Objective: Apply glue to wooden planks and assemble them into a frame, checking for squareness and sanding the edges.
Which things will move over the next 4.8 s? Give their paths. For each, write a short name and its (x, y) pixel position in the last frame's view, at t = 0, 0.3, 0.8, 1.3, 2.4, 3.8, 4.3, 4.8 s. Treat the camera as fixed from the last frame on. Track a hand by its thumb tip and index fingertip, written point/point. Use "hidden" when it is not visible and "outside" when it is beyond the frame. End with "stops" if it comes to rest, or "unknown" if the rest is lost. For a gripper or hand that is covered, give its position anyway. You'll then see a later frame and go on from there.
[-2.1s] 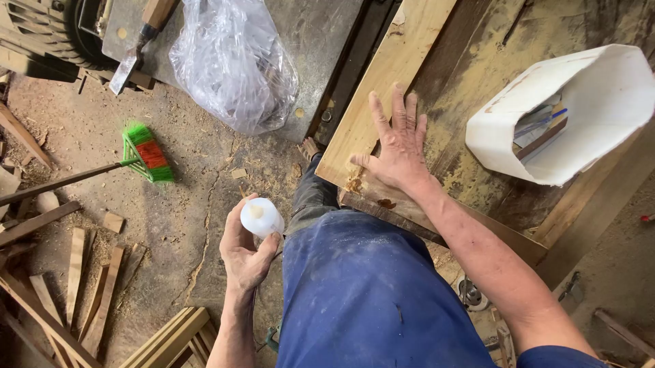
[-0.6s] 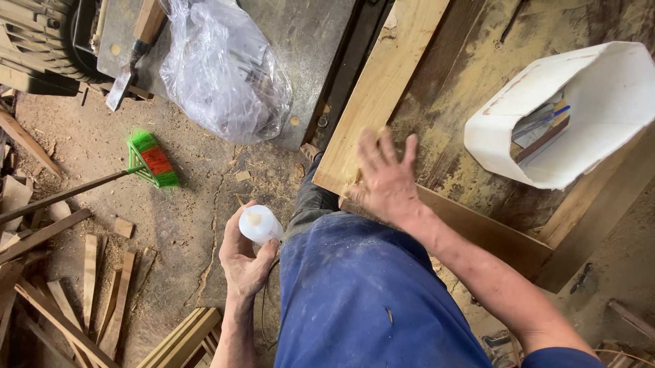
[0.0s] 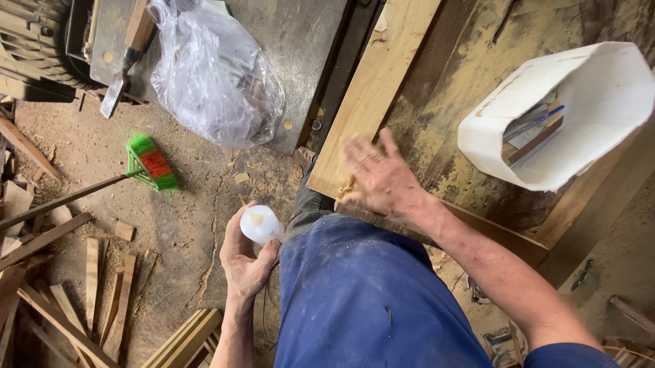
small white plastic glue bottle: (262, 226) (267, 224) (265, 225) (264, 226) (267, 231) (317, 211) (315, 213) (309, 221)
left hand: (279, 239)/(252, 207) (285, 238)/(258, 205) (281, 238)/(254, 205) (282, 240)/(252, 208) (286, 246)/(256, 214) (327, 224)/(313, 186) (324, 224)/(310, 189) (317, 232)/(304, 197)
right hand: (341, 201)/(341, 152) (330, 230)/(322, 181) (334, 218)/(331, 174) (327, 221)/(330, 172) (334, 206)/(343, 155) (383, 152)/(394, 123) (385, 149)/(394, 125) (386, 150)/(391, 128)

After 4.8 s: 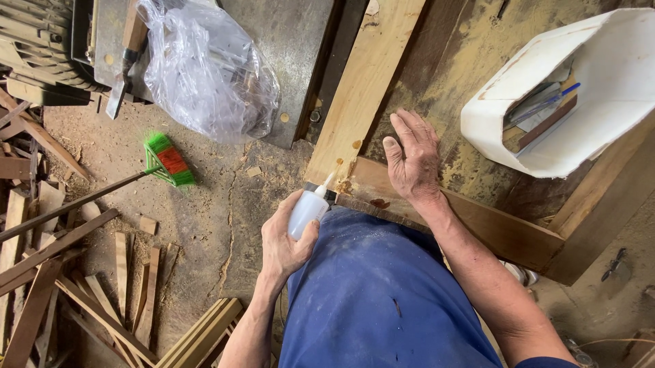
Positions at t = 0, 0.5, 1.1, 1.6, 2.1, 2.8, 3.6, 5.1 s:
small white plastic glue bottle: (308, 214) (311, 217) (308, 222) (313, 217) (295, 222) (284, 222) (286, 223) (281, 234)
left hand: (317, 225)/(303, 190) (318, 227)/(305, 193) (316, 233)/(303, 197) (321, 227)/(307, 192) (303, 236)/(291, 199) (292, 233)/(278, 201) (294, 233)/(279, 202) (290, 250)/(266, 210)
right hand: (385, 139)/(391, 116) (386, 139)/(390, 118) (386, 139)/(390, 119) (386, 139)/(390, 119) (386, 140)/(391, 120) (386, 141)/(391, 123) (386, 140)/(390, 123) (538, 93)/(545, 67)

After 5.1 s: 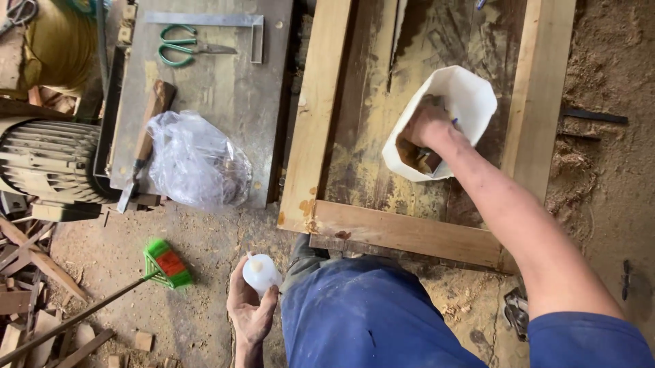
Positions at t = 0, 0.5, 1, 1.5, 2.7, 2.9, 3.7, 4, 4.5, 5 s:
small white plastic glue bottle: (262, 273) (216, 235) (218, 199) (234, 188) (249, 101) stops
left hand: (272, 287)/(248, 258) (222, 250)/(212, 217) (217, 211)/(221, 183) (233, 199)/(236, 172) (305, 127)/(298, 104) (307, 124)/(301, 100) (293, 112)/(300, 96) (304, 120)/(302, 95) (310, 126)/(301, 94) (305, 138)/(300, 107)
right hand: (431, 131)/(429, 115) (435, 131)/(431, 137) (327, 128)/(328, 127) (279, 148)/(309, 105) (305, 111)/(351, 87) (306, 111)/(348, 81) (292, 139)/(302, 99) (302, 136)/(303, 92) (296, 140)/(301, 95) (293, 145)/(297, 105)

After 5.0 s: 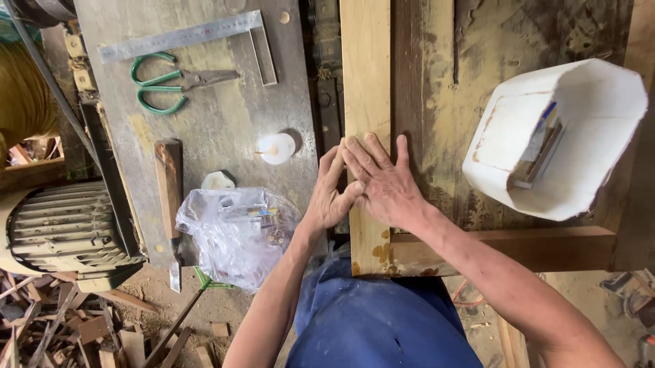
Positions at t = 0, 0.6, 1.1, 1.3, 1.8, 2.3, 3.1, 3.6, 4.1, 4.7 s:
small white plastic glue bottle: (277, 148) (277, 148) (302, 168) (316, 200) (324, 184) (321, 179) (321, 180) (325, 185) (318, 191) (325, 190)
left hand: (367, 185)/(344, 138) (299, 162)/(245, 153) (318, 172)/(285, 145) (332, 210)/(303, 176) (338, 193)/(318, 164) (336, 187)/(315, 160) (334, 188)/(315, 160) (337, 193)/(319, 165) (330, 201)/(312, 173) (337, 198)/(320, 170)
right hand: (347, 187)/(342, 140) (340, 211)/(338, 159) (350, 234)/(350, 190) stops

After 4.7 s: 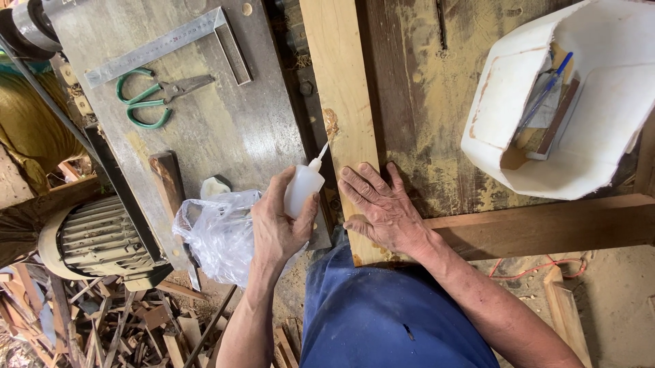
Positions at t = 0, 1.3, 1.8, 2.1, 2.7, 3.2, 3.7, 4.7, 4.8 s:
small white plastic glue bottle: (303, 189) (307, 193) (294, 209) (294, 221) (395, 244) (522, 261) (496, 282) (423, 265) (426, 263)
left hand: (316, 196)/(295, 169) (321, 201)/(299, 174) (304, 225)/(289, 187) (312, 235)/(285, 207) (416, 256)/(378, 229) (540, 269)/(502, 248) (517, 290)/(475, 271) (448, 277)/(407, 251) (448, 277)/(407, 250)
right hand: (343, 227)/(339, 183) (341, 227)/(338, 182) (354, 219)/(349, 187) (431, 240)/(418, 234) (563, 266)/(569, 276) outside outside (522, 84)/(522, 92) (517, 96)/(527, 107)

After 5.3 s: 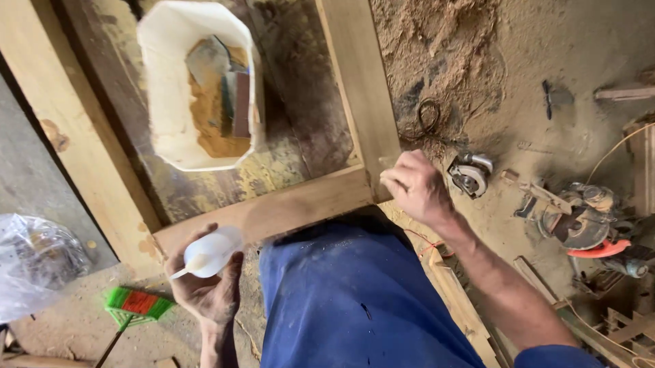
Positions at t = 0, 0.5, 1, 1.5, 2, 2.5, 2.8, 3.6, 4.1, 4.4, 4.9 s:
small white plastic glue bottle: (212, 252) (307, 268) (314, 267) (320, 268) (320, 267) (319, 265) (317, 264) (305, 257) (295, 247) (292, 242) (303, 237)
left hand: (238, 256)/(193, 241) (329, 270)/(289, 256) (337, 272)/(298, 256) (339, 270)/(306, 254) (340, 270)/(306, 255) (338, 268)/(305, 253) (336, 266)/(302, 252) (325, 260)/(290, 244) (315, 251)/(281, 237) (312, 247)/(277, 232) (324, 242)/(293, 221)
right hand: (380, 176)/(387, 178) (363, 235)/(370, 181) (371, 229)/(368, 169) (373, 232)/(368, 178) (371, 238)/(361, 195) (377, 227)/(366, 179) (381, 228)/(375, 173) (343, 186)/(346, 117) (321, 146)/(319, 74) (325, 130)/(312, 90) (350, 187)/(341, 131)

